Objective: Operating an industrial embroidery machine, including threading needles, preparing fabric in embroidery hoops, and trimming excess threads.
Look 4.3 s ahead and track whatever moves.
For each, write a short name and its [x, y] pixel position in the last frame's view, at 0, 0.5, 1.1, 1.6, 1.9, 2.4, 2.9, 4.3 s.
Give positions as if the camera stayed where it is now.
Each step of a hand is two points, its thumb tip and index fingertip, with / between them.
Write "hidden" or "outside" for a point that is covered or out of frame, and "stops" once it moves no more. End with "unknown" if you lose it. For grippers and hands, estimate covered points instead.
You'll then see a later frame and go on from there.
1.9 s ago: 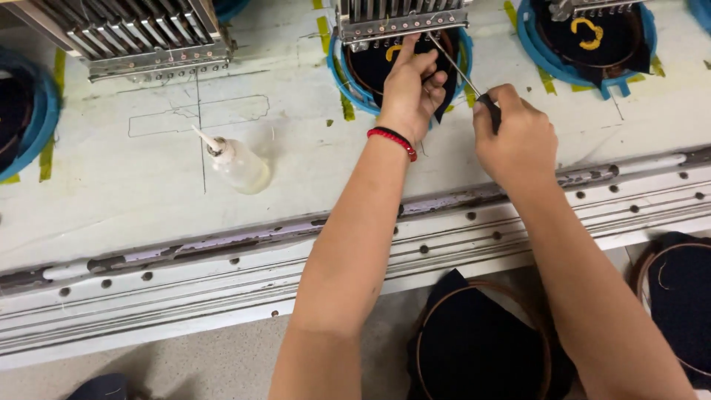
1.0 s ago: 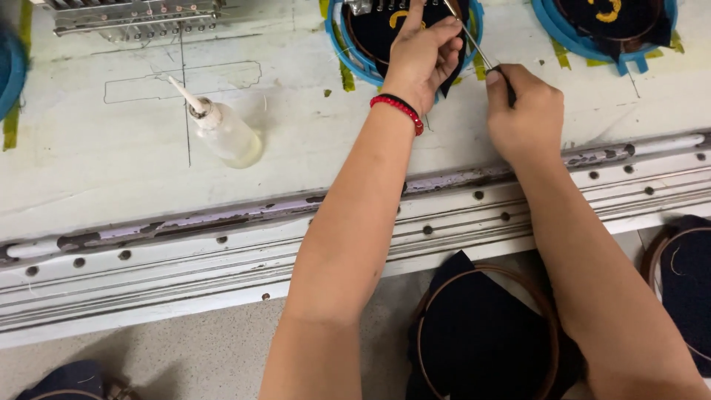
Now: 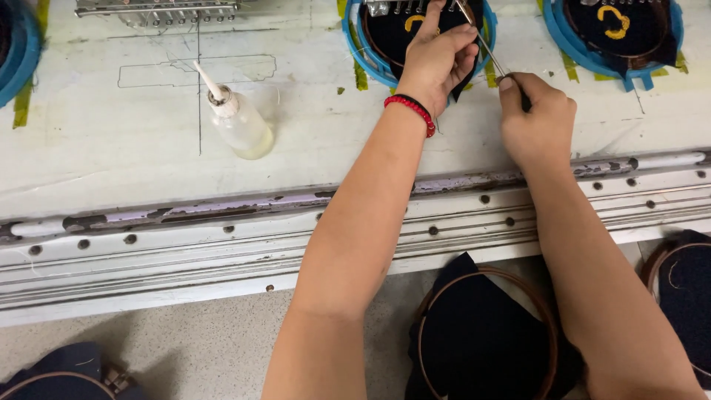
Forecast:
black-handled screwdriver: [499, 68] [500, 66] [495, 66] [490, 57] [492, 61] [490, 55] [490, 68] [546, 122]
left hand: [471, 34]/outside [469, 33]/outside [469, 35]/outside [465, 31]/outside [465, 28]/outside [465, 27]/outside [461, 32]/[441, 13] [478, 14]/[478, 20]
right hand: [509, 86]/[498, 91] [509, 78]/[516, 63] [495, 82]/[497, 71] [502, 67]/[493, 58] [507, 62]/[492, 56] [507, 58]/[489, 51] [505, 66]/[491, 60] [575, 84]/[564, 70]

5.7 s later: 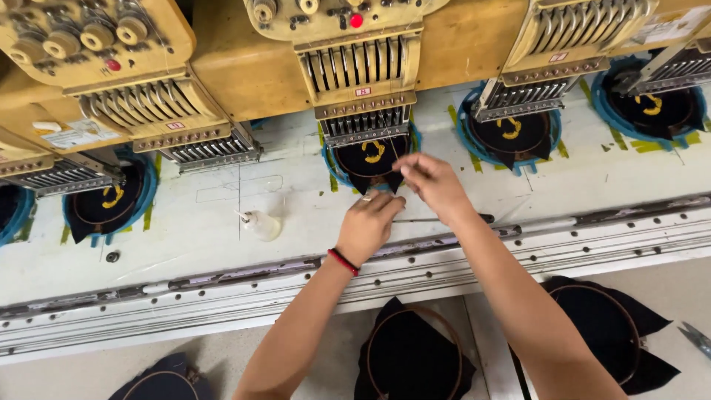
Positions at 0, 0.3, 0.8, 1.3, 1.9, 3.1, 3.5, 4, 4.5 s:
thin white embroidery thread: [394, 153] [385, 169] [393, 156] [395, 136] [393, 139] [394, 146] stops
left hand: [392, 204]/[402, 204] [397, 205]/[400, 205] [392, 171]/[397, 173] [388, 148]/[391, 146] [387, 143]/[388, 147] [388, 154]/[389, 148] [388, 157]/[388, 147] [387, 155]/[387, 146] [387, 150]/[386, 153]
right hand: [402, 172]/[393, 167] [416, 207]/[404, 210] [401, 196]/[396, 174] [402, 130]/[401, 130] [396, 134]/[396, 135] [398, 149]/[395, 148] stops

